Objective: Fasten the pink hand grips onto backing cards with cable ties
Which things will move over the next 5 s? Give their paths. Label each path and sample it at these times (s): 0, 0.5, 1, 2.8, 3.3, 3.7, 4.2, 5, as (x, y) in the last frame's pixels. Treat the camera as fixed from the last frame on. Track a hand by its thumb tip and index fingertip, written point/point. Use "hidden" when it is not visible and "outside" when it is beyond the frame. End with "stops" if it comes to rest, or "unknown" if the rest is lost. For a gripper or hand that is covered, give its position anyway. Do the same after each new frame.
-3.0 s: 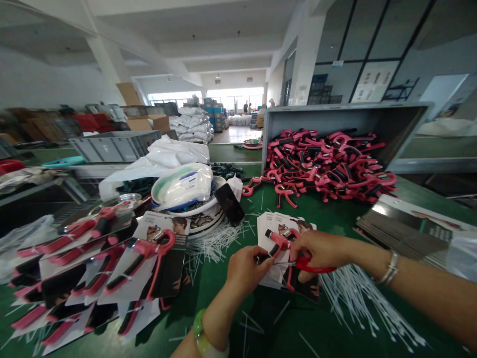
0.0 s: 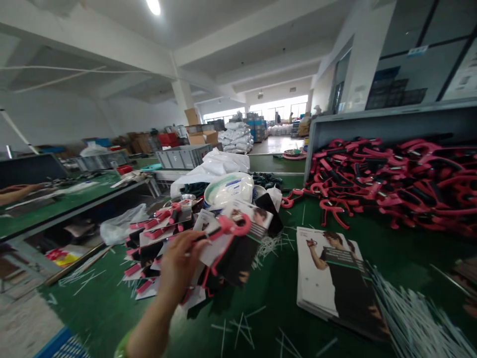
pink hand grip tied to a backing card: (230, 243) (211, 251) (206, 251) stops
printed backing card: (337, 273) (337, 273) (337, 273) (335, 262) (334, 271) (335, 269) (353, 287) (293, 265)
white cable tie: hidden hidden hidden (394, 282) (361, 282) (351, 282) (333, 270) (311, 255)
left hand: (206, 239)/(206, 234) (214, 242)/(211, 233) (307, 272)/(296, 261) (343, 275)/(315, 253) (341, 272)/(331, 264) (338, 273)/(333, 269) (333, 278)/(336, 277) (298, 262)/(297, 256)

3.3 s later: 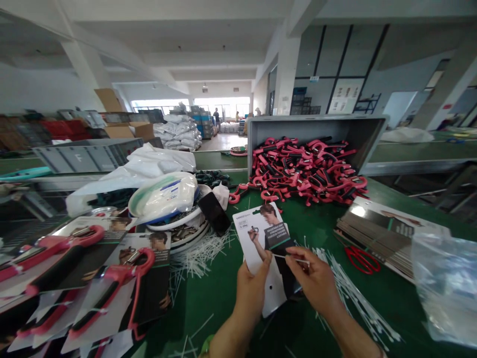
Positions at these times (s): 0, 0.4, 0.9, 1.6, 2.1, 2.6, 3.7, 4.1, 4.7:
printed backing card: (270, 254) (269, 252) (282, 264) (237, 260) (231, 261) (268, 255) (275, 263) (260, 259) (272, 260)
white cable tie: (287, 258) (279, 261) (266, 255) (249, 247) (249, 256) hidden (277, 253) (266, 252) (274, 259)
left hand: (272, 255)/(267, 248) (270, 257)/(268, 253) (265, 264)/(268, 261) (240, 256)/(240, 251) (239, 255)/(239, 253) (255, 259)/(255, 252) (267, 262)/(263, 251) (255, 257)/(247, 237) (259, 265)/(248, 242)
right hand: (287, 257)/(286, 254) (281, 267)/(274, 264) unknown

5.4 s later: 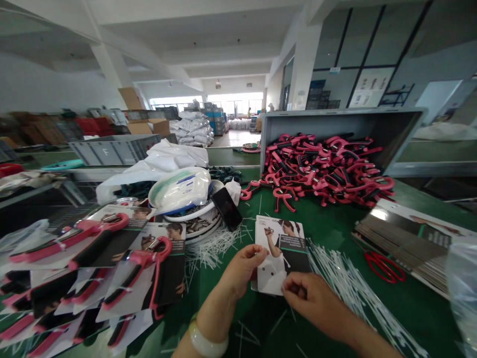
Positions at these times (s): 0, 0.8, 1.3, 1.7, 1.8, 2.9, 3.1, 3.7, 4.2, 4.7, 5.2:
printed backing card: (282, 255) (287, 263) (280, 251) (277, 250) (277, 247) (281, 250) (281, 247) (285, 239) (282, 238) (279, 248) (273, 252)
white cable tie: (273, 271) (308, 269) (314, 267) (314, 266) (313, 267) (300, 274) (301, 267) (310, 259) (310, 258) (277, 262) (267, 271)
left hand: (270, 252)/(264, 257) (280, 266)/(272, 257) (273, 256)/(266, 250) (272, 254)/(263, 248) (274, 254)/(266, 248) (285, 276)/(289, 271) (294, 271)/(295, 260) (313, 263)/(306, 268) (313, 259)/(307, 265) (279, 255)/(269, 249) (272, 275)/(273, 273)
right hand: (285, 292)/(286, 302) (303, 272)/(306, 276) (306, 267)/(309, 270) (306, 267)/(308, 267) (300, 267)/(302, 269) (301, 280)/(296, 265) (307, 270)/(301, 260) (314, 256)/(310, 251) (315, 255)/(311, 251) (296, 273)/(296, 261) (285, 282)/(275, 272)

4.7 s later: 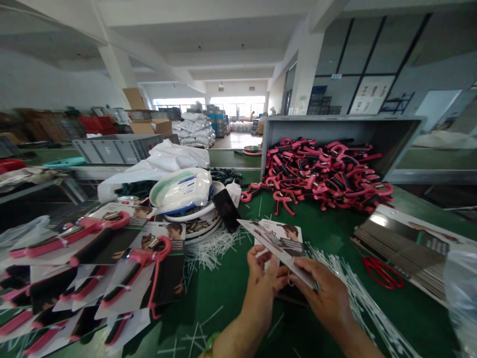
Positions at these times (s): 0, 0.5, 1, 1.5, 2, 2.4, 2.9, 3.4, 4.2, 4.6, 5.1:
printed backing card: (277, 251) (272, 255) (273, 255) (273, 251) (271, 241) (281, 249) (281, 257) stops
pink and black hand grip: (282, 199) (282, 199) (282, 199) (282, 199) (282, 199) (282, 199) (279, 197) (288, 202) (277, 239) (272, 242) (272, 245)
white cable tie: hidden (277, 251) (279, 252) (277, 248) (280, 242) (282, 237) (277, 246) hidden hidden hidden (274, 249)
white cable tie: (276, 264) (266, 273) (267, 270) (265, 271) (260, 261) (257, 254) (277, 275) stops
left hand: (278, 257)/(268, 251) (270, 277)/(271, 275) (268, 269)/(270, 270) (262, 265)/(244, 254) (263, 258)/(257, 242) (262, 257)/(255, 238) (264, 265)/(252, 236) (271, 266)/(277, 264) (271, 269)/(270, 271) (273, 267)/(272, 265) (267, 234)/(266, 228)
right hand: (295, 275)/(295, 264) (283, 284)/(273, 274) (281, 283)/(270, 273) (285, 279)/(274, 264) (281, 271)/(274, 259) (276, 248)/(279, 251) (268, 200)/(271, 198) (310, 203)/(312, 213) (296, 247)/(292, 244) (286, 263)/(286, 253) (281, 258)/(278, 260)

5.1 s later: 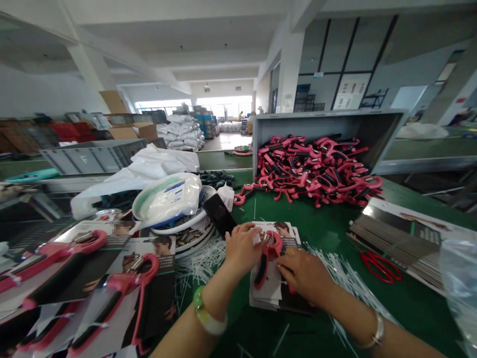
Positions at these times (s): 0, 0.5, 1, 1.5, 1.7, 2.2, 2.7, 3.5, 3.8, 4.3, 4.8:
left hand: (264, 240)/(263, 232) (275, 239)/(278, 241) (270, 245)/(278, 247) (270, 245)/(278, 248) (269, 245)/(277, 247) (278, 250)/(279, 249) (275, 242)/(280, 244) (271, 254)/(270, 242) (274, 251)/(272, 243) (279, 253)/(277, 242) (246, 258)/(236, 246)
right hand: (281, 265)/(278, 267) (276, 250)/(276, 257) (275, 249)/(275, 257) (275, 251)/(275, 258) (275, 250)/(275, 258) (274, 249)/(276, 256) (274, 248)/(269, 241) (278, 249)/(273, 253) (284, 261)/(282, 268) (286, 265)/(285, 275) (295, 286)/(294, 290)

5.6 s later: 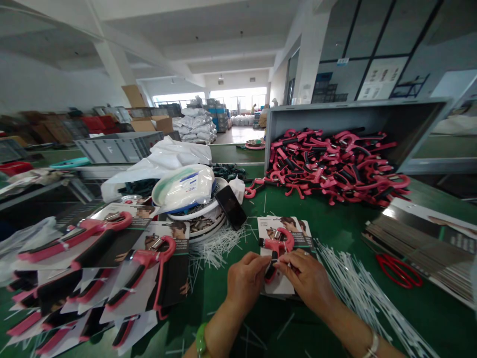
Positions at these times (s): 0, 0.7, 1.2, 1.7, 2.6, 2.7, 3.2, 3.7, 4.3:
red-handled scissors: (396, 270) (396, 270) (396, 270) (396, 270) (396, 270) (396, 270) (396, 270) (371, 274) (339, 279)
printed backing card: (288, 257) (288, 256) (288, 256) (289, 255) (306, 270) (306, 268) (306, 270) (301, 264) (302, 264)
pink and black hand grip: (279, 246) (279, 245) (279, 246) (281, 244) (300, 253) (301, 253) (298, 254) (291, 250) (293, 249)
white cable tie: (274, 262) (276, 263) (276, 262) (283, 260) (283, 265) (283, 263) (285, 266) (276, 264) hidden
left hand: (265, 262)/(272, 259) (268, 266)/(276, 264) (278, 266)/(278, 268) (280, 269)/(284, 268) (286, 269)/(280, 259) (286, 266)/(283, 259) (281, 267)/(276, 261) (278, 266)/(271, 263) (290, 257)/(291, 265)
right hand: (277, 262)/(278, 264) (274, 266)/(276, 272) (282, 269)/(278, 267) (292, 255)/(291, 260) (287, 278)/(284, 280) (288, 277)/(285, 281) (310, 270)/(308, 272) unknown

